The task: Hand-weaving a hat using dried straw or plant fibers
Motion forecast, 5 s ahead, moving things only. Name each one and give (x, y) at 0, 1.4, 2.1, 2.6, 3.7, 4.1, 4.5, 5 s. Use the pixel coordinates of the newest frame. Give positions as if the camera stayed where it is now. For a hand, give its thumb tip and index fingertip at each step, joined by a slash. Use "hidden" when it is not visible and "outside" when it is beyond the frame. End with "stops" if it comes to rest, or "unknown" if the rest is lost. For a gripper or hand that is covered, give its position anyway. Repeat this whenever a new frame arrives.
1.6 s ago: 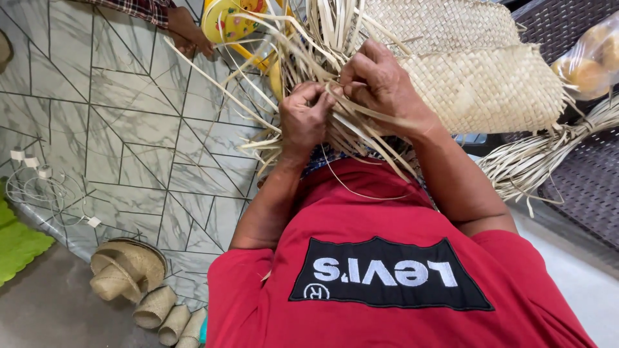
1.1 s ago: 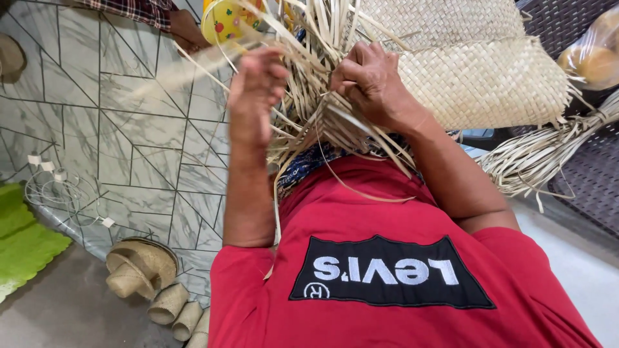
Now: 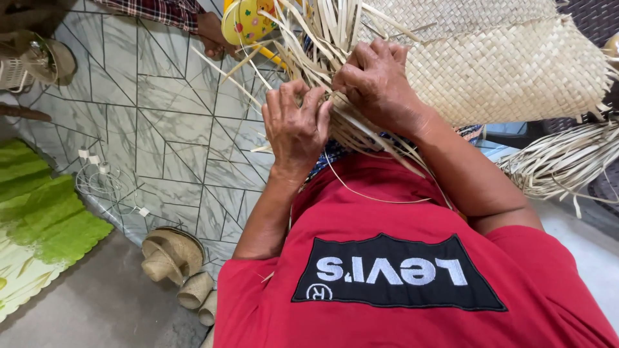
left hand: (326, 99)/(321, 89) (296, 113)/(293, 95) (325, 97)/(324, 100) (323, 86)/(329, 82) (340, 85)/(330, 85) (332, 90)/(330, 90) (334, 92)/(335, 86) (341, 85)/(342, 83)
right hand: (347, 85)/(337, 88) (339, 86)/(336, 83) (330, 79)/(332, 77) (333, 94)/(331, 96) (334, 106)/(341, 104) (334, 93)/(348, 78) (336, 99)/(336, 93) (371, 82)/(375, 78)

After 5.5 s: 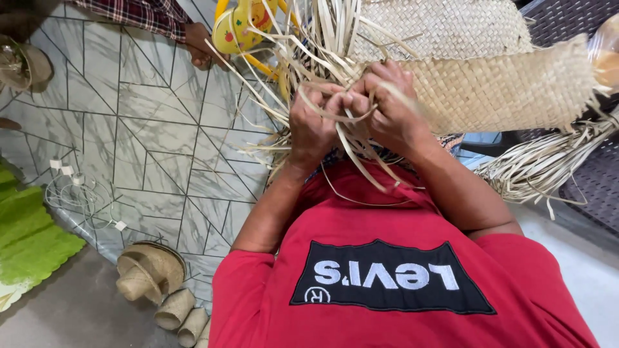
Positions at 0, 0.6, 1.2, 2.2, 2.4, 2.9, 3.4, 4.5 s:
woven straw panel with loose strands: (450, 95) (450, 98) (447, 94) (447, 97) (443, 94) (438, 100) (446, 105) (440, 94)
left hand: (339, 95)/(337, 95) (343, 101)/(337, 102) (352, 96)/(342, 89) (330, 91)/(344, 96) (329, 82)/(334, 101) (329, 116)/(331, 100) (336, 114)/(333, 81) (332, 115)/(315, 72)
right hand: (341, 93)/(358, 103) (348, 90)/(350, 75) (351, 111)/(354, 116) (327, 102)/(343, 87) (337, 100)/(334, 95) (525, 36)/(520, 6) (601, 67)/(584, 64) (330, 90)/(329, 64)

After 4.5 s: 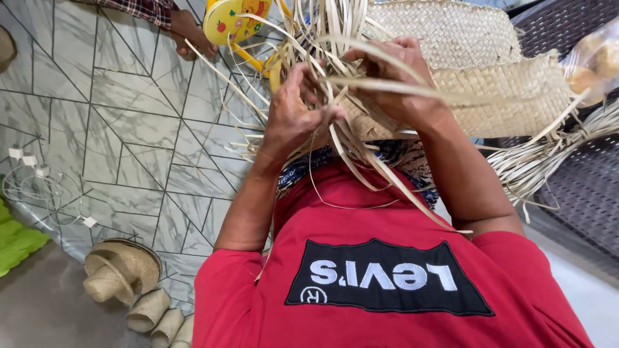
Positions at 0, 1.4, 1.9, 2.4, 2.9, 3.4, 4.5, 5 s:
left hand: (344, 112)/(325, 68) (17, 233)/(16, 188) (110, 128)/(37, 165) (309, 88)/(312, 81) (199, 66)/(119, 57) (333, 102)/(329, 104) (332, 117)/(334, 111) (332, 115)/(332, 115)
right hand: (341, 88)/(342, 61) (352, 61)/(355, 44) (348, 74)/(355, 40) (349, 83)/(354, 51) (346, 88)/(354, 61) (353, 87)/(356, 57) (360, 80)/(359, 52) (376, 92)/(367, 60)

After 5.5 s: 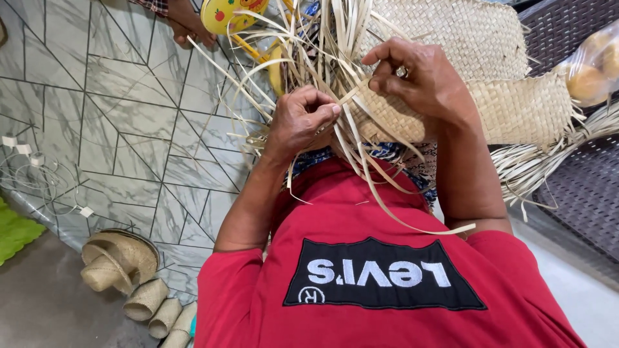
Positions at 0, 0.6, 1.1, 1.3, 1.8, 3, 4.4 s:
woven straw panel with loose strands: (459, 111) (450, 109) (441, 101) (460, 113) (444, 105) (456, 121) (463, 108)
left hand: (338, 110)/(336, 111) (333, 94)/(339, 93) (340, 87)/(340, 92) (342, 94)/(344, 91) (350, 94)/(352, 92) (352, 105)/(349, 104) (361, 93)/(347, 90)
right hand: (374, 83)/(366, 59) (331, 90)/(335, 92) (431, 92)/(426, 95) (384, 91)/(384, 94) (358, 105)/(367, 107) (348, 79)/(359, 76) (355, 85)/(361, 91)

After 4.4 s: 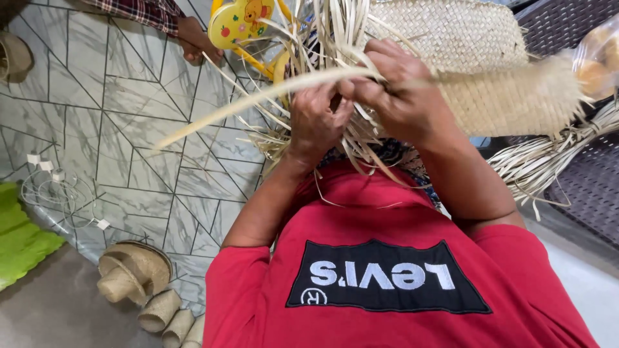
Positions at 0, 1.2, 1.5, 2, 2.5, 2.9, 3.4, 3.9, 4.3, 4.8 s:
woven straw panel with loose strands: (455, 102) (462, 108) (462, 110) (462, 114) (456, 101) (463, 92) (456, 101) (462, 105) (454, 106) (449, 104)
left hand: (356, 95)/(342, 93) (355, 93)/(352, 90) (356, 92)/(352, 85) (361, 93)/(358, 84) (349, 86)/(353, 81) (354, 74)/(346, 75) (360, 76)/(351, 78) (355, 91)/(358, 85) (270, 24)/(273, 9) (343, 91)/(342, 81)
right hand: (345, 85)/(353, 91) (391, 80)/(392, 70) (367, 55)/(376, 55) (350, 58)/(356, 57) (365, 97)/(371, 91) (409, 147)/(403, 139) (600, 243)/(609, 213) (353, 99)/(383, 45) (357, 102)/(365, 81) (361, 94)/(364, 81)

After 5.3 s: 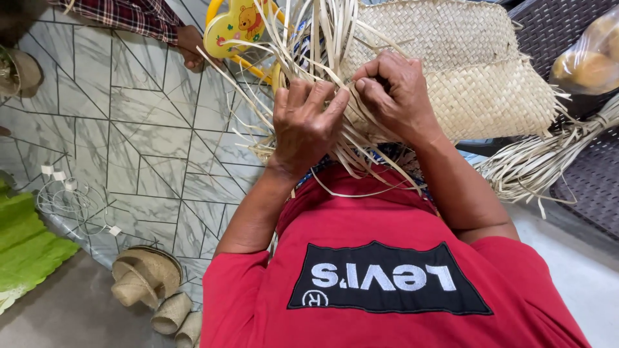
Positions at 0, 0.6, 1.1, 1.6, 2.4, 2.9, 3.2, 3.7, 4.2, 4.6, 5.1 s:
woven straw panel with loose strands: (440, 102) (444, 105) (441, 109) (438, 110) (438, 104) (438, 108) (429, 106) (414, 107) (410, 110) (407, 108) (418, 109)
left hand: (341, 98)/(343, 87) (288, 110)/(287, 117) (97, 152)/(103, 150) (230, 132)/(226, 108) (330, 89)/(325, 99) (331, 102)/(323, 108) (326, 110)/(331, 101) (270, 137)/(273, 112) (133, 147)/(92, 132) (272, 148)/(274, 144) (358, 75)/(347, 77)
right hand: (357, 81)/(358, 86) (363, 76)/(369, 88) (371, 69)/(376, 78) (369, 70)/(372, 77) (363, 74)/(367, 82) (359, 78)/(363, 82) (380, 61)/(382, 69) (390, 52)/(390, 57) (389, 39)/(390, 52) (389, 43)/(391, 54) (376, 56)/(381, 69)

